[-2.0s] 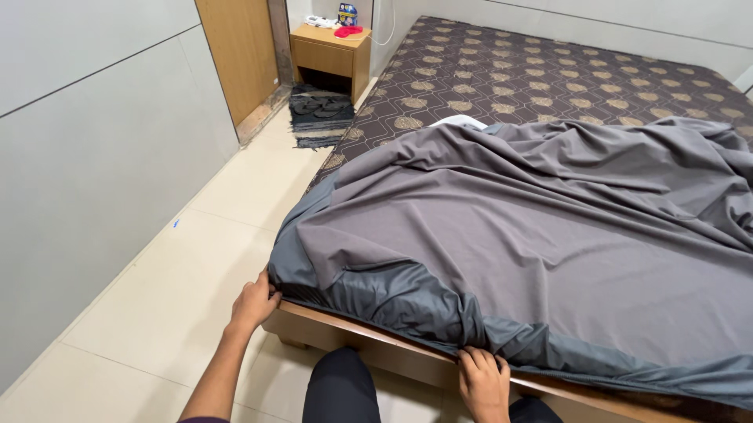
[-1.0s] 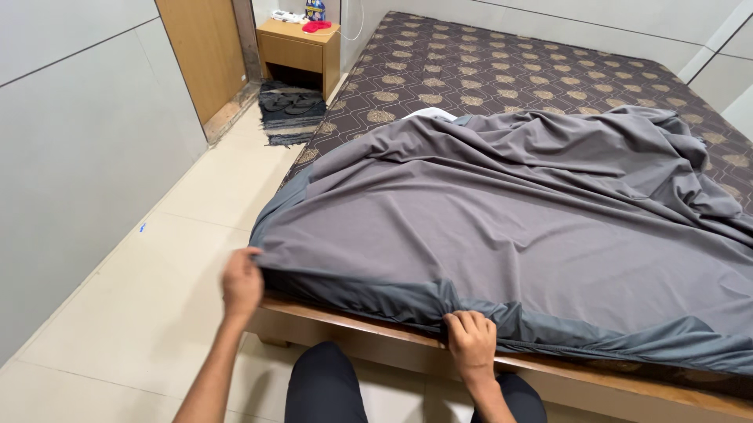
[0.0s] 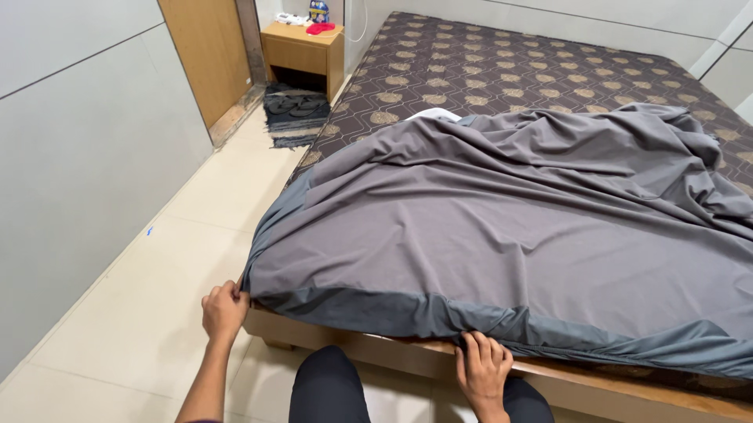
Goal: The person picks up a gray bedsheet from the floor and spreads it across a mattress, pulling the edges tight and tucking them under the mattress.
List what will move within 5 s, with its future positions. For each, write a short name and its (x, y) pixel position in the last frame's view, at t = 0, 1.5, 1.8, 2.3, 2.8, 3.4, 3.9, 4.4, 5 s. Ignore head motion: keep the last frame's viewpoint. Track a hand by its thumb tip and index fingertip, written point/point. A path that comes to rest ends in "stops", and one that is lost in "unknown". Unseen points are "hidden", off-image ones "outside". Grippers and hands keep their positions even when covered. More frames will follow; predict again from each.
gray fitted bedsheet: (504, 233) (489, 221) (497, 218) (507, 220) (506, 231) stops
left hand: (243, 294)/(238, 293) (260, 174)/(258, 171) (286, 189)/(274, 179) (339, 261)/(332, 232) (380, 335)/(387, 318) (306, 317)/(304, 312) (251, 309)/(254, 294) (265, 305)/(258, 302) (361, 361)/(362, 336)
right hand: (458, 348)/(465, 334) (419, 285)/(428, 247) (421, 286)/(430, 250) (425, 286)/(436, 255) (429, 358)/(432, 346) (452, 387)/(460, 374) (522, 379)/(538, 364) (544, 378)/(551, 364) (547, 368)/(554, 365)

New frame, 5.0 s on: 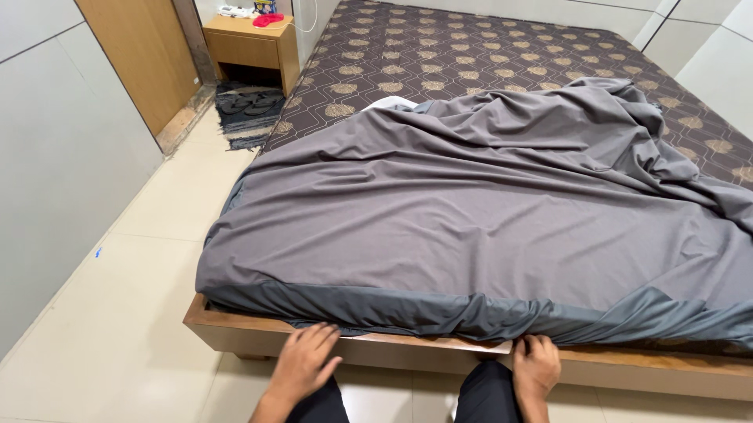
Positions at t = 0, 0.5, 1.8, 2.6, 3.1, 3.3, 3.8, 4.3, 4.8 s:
gray fitted bedsheet: (473, 211) (475, 213) (477, 210) (470, 208) (463, 207) (452, 205) (413, 196) stops
left hand: (336, 357)/(334, 332) (338, 340)/(343, 329) (347, 274)/(334, 234) (351, 264)/(340, 227) (347, 264)/(335, 228) (347, 265)/(335, 229) (340, 253)/(327, 218) (286, 160)/(277, 142) (287, 158)/(273, 135)
right hand: (518, 339)/(524, 336) (417, 356)/(416, 340) (525, 305)/(531, 307) (481, 256)/(494, 231) (497, 224)/(504, 207) (500, 208)/(511, 195) (369, 223)/(373, 200) (352, 226)/(360, 196) (353, 227)/(360, 197)

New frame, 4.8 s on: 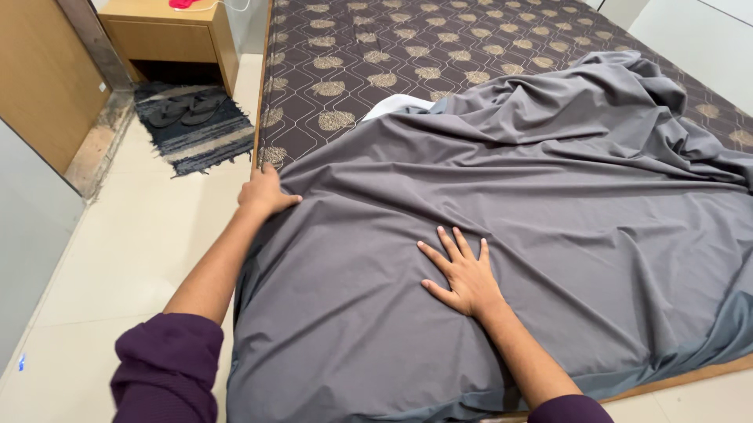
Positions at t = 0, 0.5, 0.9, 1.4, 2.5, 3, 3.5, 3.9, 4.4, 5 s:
gray fitted bedsheet: (488, 229) (512, 231) (524, 225) (526, 213) (510, 224) (462, 209) (497, 236) (480, 253) stops
left hand: (299, 194)/(274, 166) (359, 216)/(352, 218) (381, 205)/(362, 193) (245, 73)/(210, 54) (353, 266)/(336, 231) (351, 251)/(338, 218) (324, 275)/(311, 257) outside outside outside/(255, 408)
right hand: (422, 282)/(421, 241) (424, 285)/(423, 244) (424, 286)/(424, 245) (426, 285)/(426, 244) (430, 280)/(431, 239) (433, 275)/(432, 234) (435, 272)/(435, 232) (434, 298)/(441, 280) outside outside

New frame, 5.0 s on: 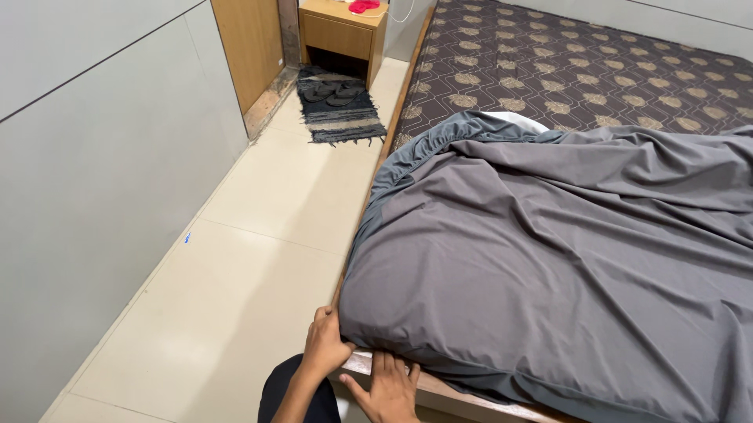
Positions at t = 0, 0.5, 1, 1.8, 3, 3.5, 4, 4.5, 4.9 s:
gray fitted bedsheet: (547, 258) (557, 260) (567, 261) (562, 261) (561, 260) (561, 252) (568, 247) (581, 239) (580, 247)
left hand: (353, 342)/(345, 309) (370, 313)/(359, 271) (392, 293)/(387, 260) (375, 262)/(368, 233) (373, 240)/(375, 222) (376, 208)/(378, 213) (395, 186)/(383, 177) (404, 183)/(400, 164) (446, 206)/(447, 186)
right hand: (342, 380)/(380, 346) (354, 397)/(381, 354) (369, 392)/(384, 354) (449, 294)/(456, 295) (436, 279)/(447, 258) (435, 263)/(449, 237) stops

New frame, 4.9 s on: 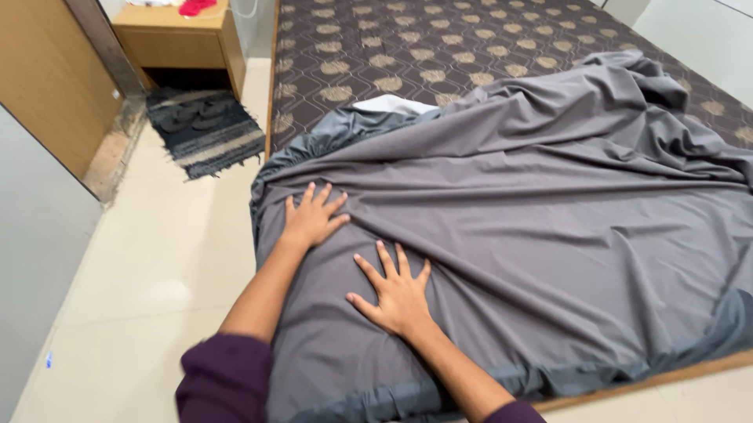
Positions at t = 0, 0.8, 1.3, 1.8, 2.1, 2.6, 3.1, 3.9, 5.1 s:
gray fitted bedsheet: (494, 229) (514, 260) (514, 248) (510, 251) (515, 258) (506, 257) (501, 262) (484, 254) (469, 261)
left hand: (348, 221)/(344, 196) outside outside outside outside (249, 386)/(252, 405) (250, 388)/(247, 401) outside/(245, 420) (259, 416)/(257, 409)
right hand: (349, 298)/(358, 256) (367, 375)/(366, 354) outside/(413, 417) outside/(412, 422) outside outside/(359, 418) outside outside outside/(244, 376)

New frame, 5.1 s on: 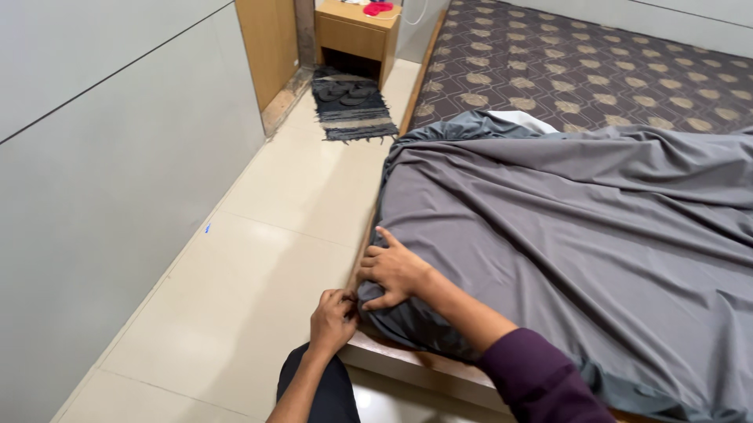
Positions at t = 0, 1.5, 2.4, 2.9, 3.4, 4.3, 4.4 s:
gray fitted bedsheet: (562, 253) (574, 256) (574, 252) (574, 246) (573, 236) (604, 260) (619, 263)
left hand: (354, 315)/(354, 309) (352, 315)/(357, 283) (418, 235)/(410, 212) (428, 209)/(418, 179) (441, 181)/(428, 153) (467, 292)/(453, 247) (466, 294)/(458, 251)
right hand: (367, 309)/(362, 275) (421, 362)/(421, 347) (442, 291)/(462, 266) (457, 257)/(475, 232) (455, 253)/(473, 226) (470, 274)/(479, 244) (510, 291)/(515, 265)

